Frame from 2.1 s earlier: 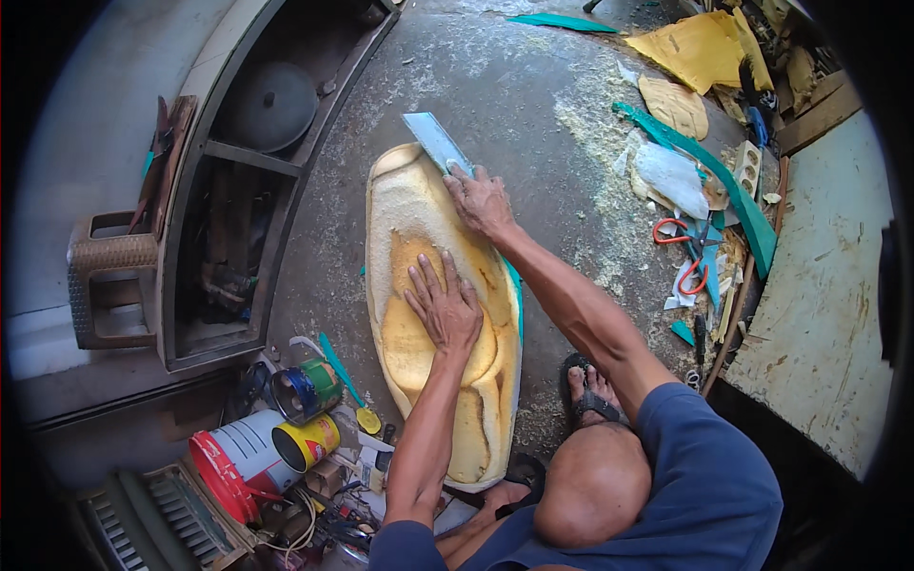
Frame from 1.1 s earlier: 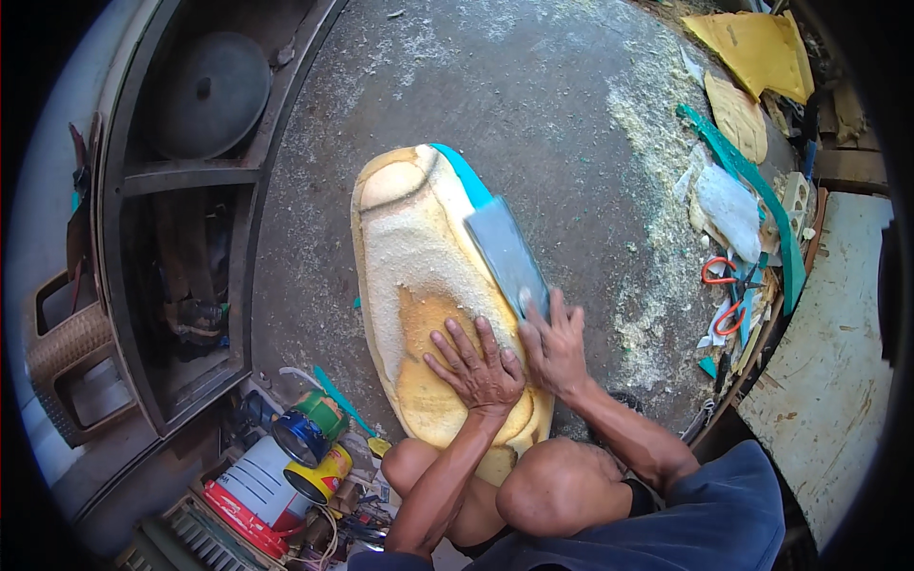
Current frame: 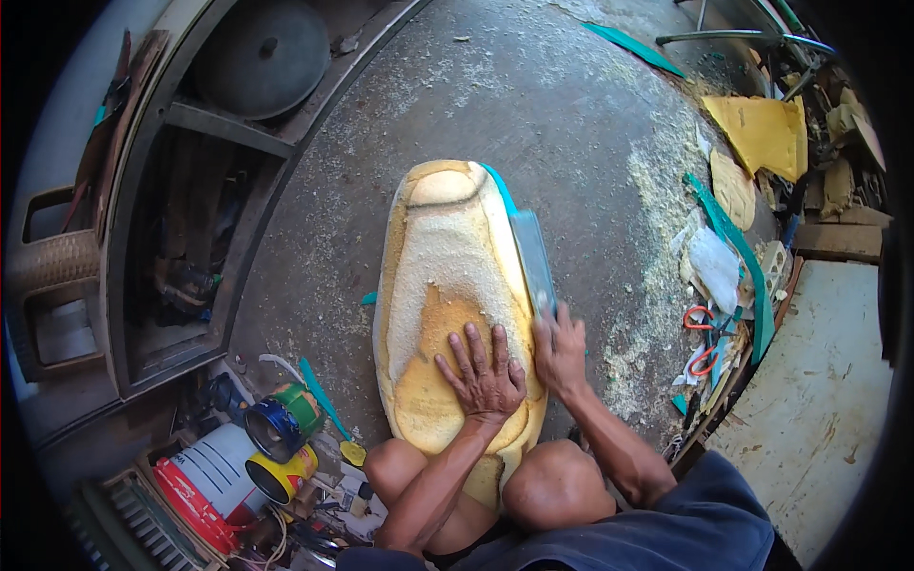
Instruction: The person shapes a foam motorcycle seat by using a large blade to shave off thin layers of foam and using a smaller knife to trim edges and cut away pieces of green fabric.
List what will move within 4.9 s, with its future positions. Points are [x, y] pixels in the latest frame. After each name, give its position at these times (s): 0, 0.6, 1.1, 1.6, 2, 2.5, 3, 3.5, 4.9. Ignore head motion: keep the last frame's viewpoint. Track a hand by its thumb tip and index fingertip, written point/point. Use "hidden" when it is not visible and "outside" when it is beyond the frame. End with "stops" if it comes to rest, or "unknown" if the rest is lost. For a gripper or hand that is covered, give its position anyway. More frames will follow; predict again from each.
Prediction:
large flat metal blade: [536, 271] [528, 273] [524, 259] [496, 166] [493, 175] [533, 257] [487, 164] [478, 171] [630, 335]
right hand: [536, 308]/[539, 284] [530, 320]/[531, 293] [528, 287]/[526, 268] [515, 218]/[512, 215] [511, 224]/[505, 224] [535, 272]/[526, 252] [499, 193]/[496, 191] [504, 200]/[500, 209] [615, 366]/[617, 341]

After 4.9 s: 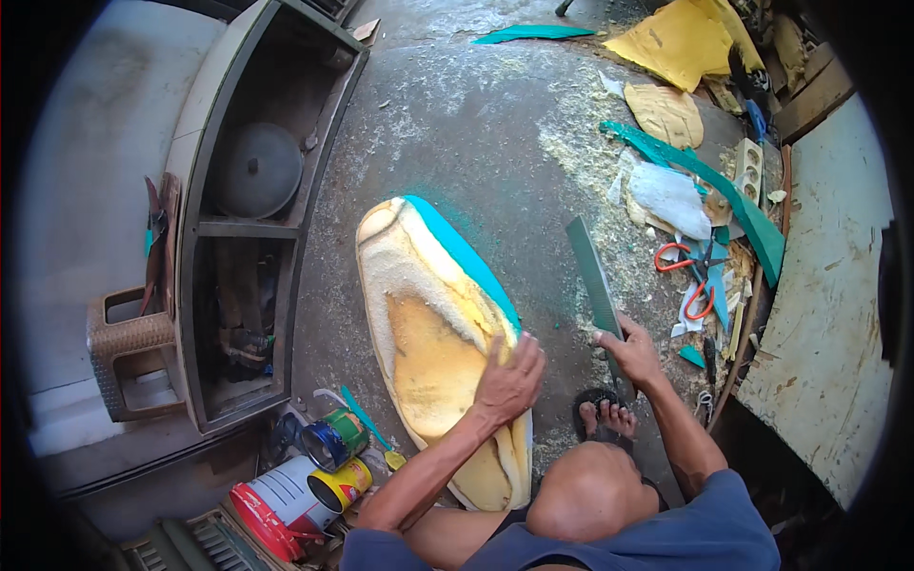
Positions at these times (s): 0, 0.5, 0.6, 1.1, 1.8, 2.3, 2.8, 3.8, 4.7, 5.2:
yellow and green foam motorcycle seat: [446, 347] [436, 396] [450, 422] [457, 452] [450, 463] [449, 448] [448, 446] [453, 444] [437, 451] [426, 435]
large flat metal blade: [598, 297] [507, 242] [437, 306] [459, 312] [438, 404] [439, 424] [417, 392] [453, 305] [393, 411] [397, 353]
left hand: [527, 376]/[518, 359] [503, 475]/[483, 473] [504, 523]/[489, 516] outside/[537, 565] [584, 560]/[577, 552] [596, 542]/[589, 535] [597, 534]/[594, 529] [588, 547]/[586, 538] [571, 556]/[571, 543] [526, 562]/[529, 550]
right hand: [587, 331]/[592, 307] [558, 308]/[531, 261] [530, 310]/[483, 287] [497, 319]/[450, 329] [486, 324]/[439, 348] [479, 316]/[434, 344] [463, 335]/[421, 352] [480, 343]/[443, 339] [464, 375]/[420, 378] [464, 358]/[423, 354]

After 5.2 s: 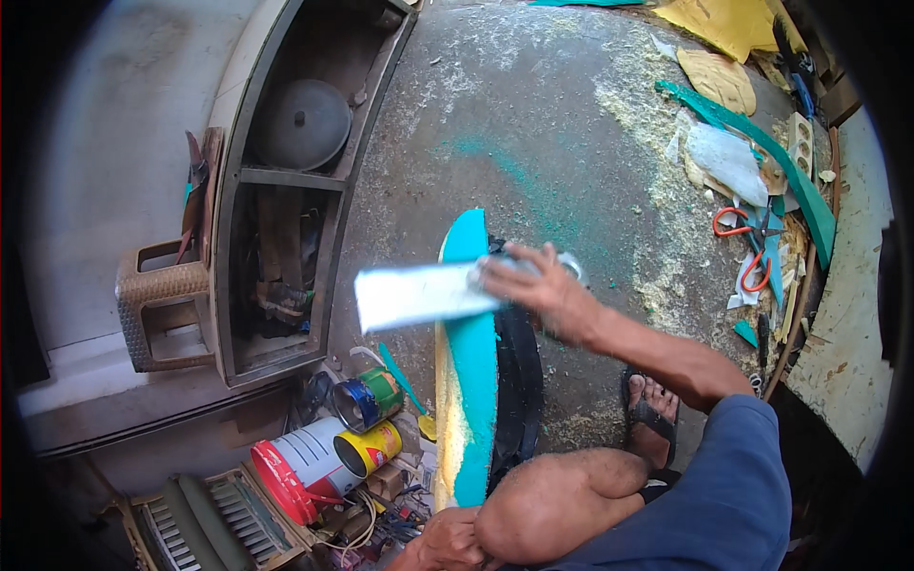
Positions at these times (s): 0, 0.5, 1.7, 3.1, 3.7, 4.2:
yellow and green foam motorcycle seat: [480, 378] [493, 387] [500, 379] [485, 317] [475, 307] [477, 314]
large flat metal blade: [460, 290] [494, 267] [507, 322] [555, 210] [557, 183] [502, 286]
left hand: [562, 537]/[567, 523] [507, 542]/[509, 526] [550, 544]/[530, 540] [424, 407]/[461, 370] [428, 388]/[467, 360] [427, 391]/[478, 363]
right hand: [529, 303]/[488, 292] [530, 306]/[489, 292] [582, 305]/[529, 295] [530, 299]/[540, 271] [561, 227]/[572, 212] [512, 286]/[519, 259]

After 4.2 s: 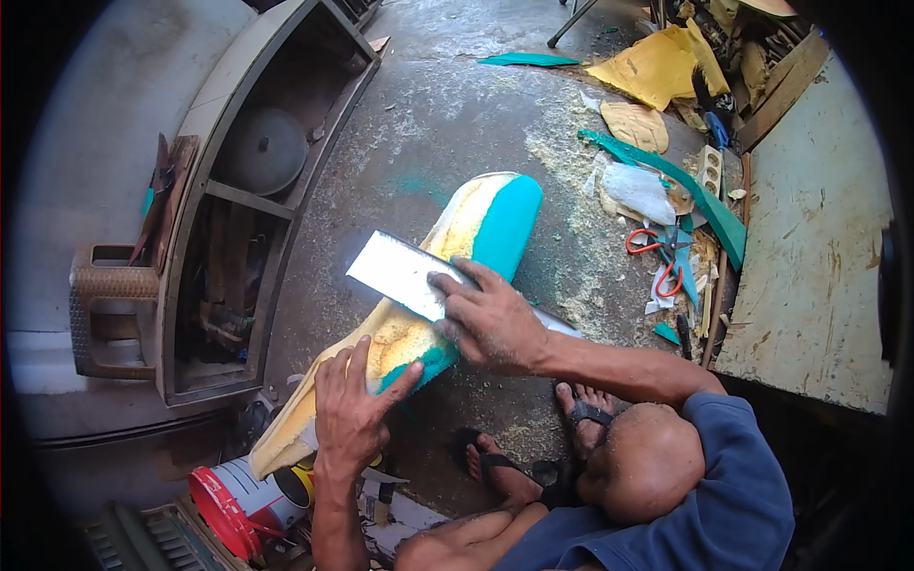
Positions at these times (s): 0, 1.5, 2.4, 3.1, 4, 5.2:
yellow and green foam motorcycle seat: [421, 314] [430, 315] [423, 313] [428, 306] [432, 285] [416, 269]
large flat metal blade: [443, 290] [435, 285] [434, 287] [490, 189] [508, 169] [499, 160]
left hand: [374, 392]/[425, 355] [390, 402]/[439, 373] [389, 399]/[433, 368] [392, 391]/[438, 361] [368, 376]/[414, 350] [346, 354]/[388, 328]
right hand: [452, 289]/[458, 266] [448, 282]/[450, 259] [446, 282]/[449, 258] [469, 240]/[475, 220] [487, 210]/[488, 198] [507, 186]/[512, 184]

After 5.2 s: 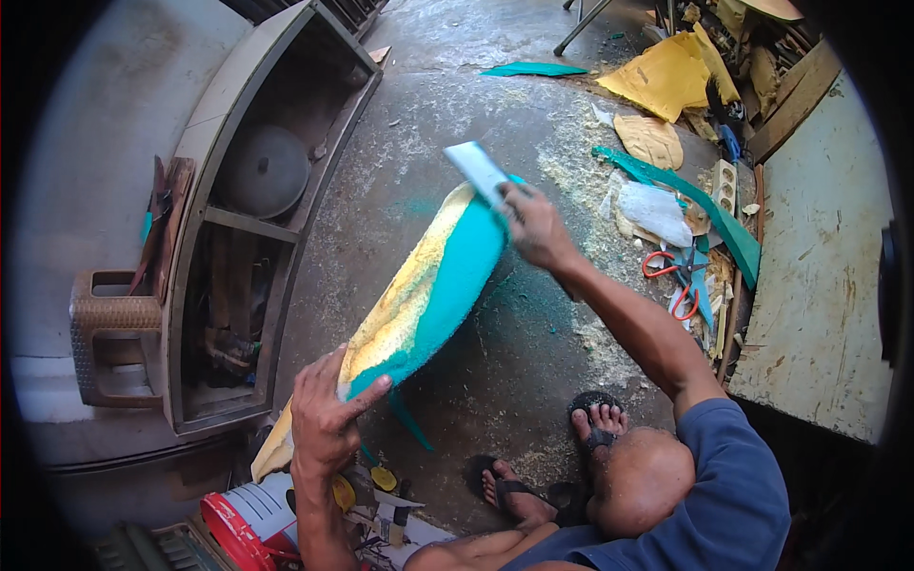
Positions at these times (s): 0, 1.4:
large flat metal blade: [494, 186] [594, 223]
left hand: [345, 405]/[387, 381] [386, 398]/[375, 337]
right hand: [504, 213]/[509, 210] [594, 286]/[597, 249]

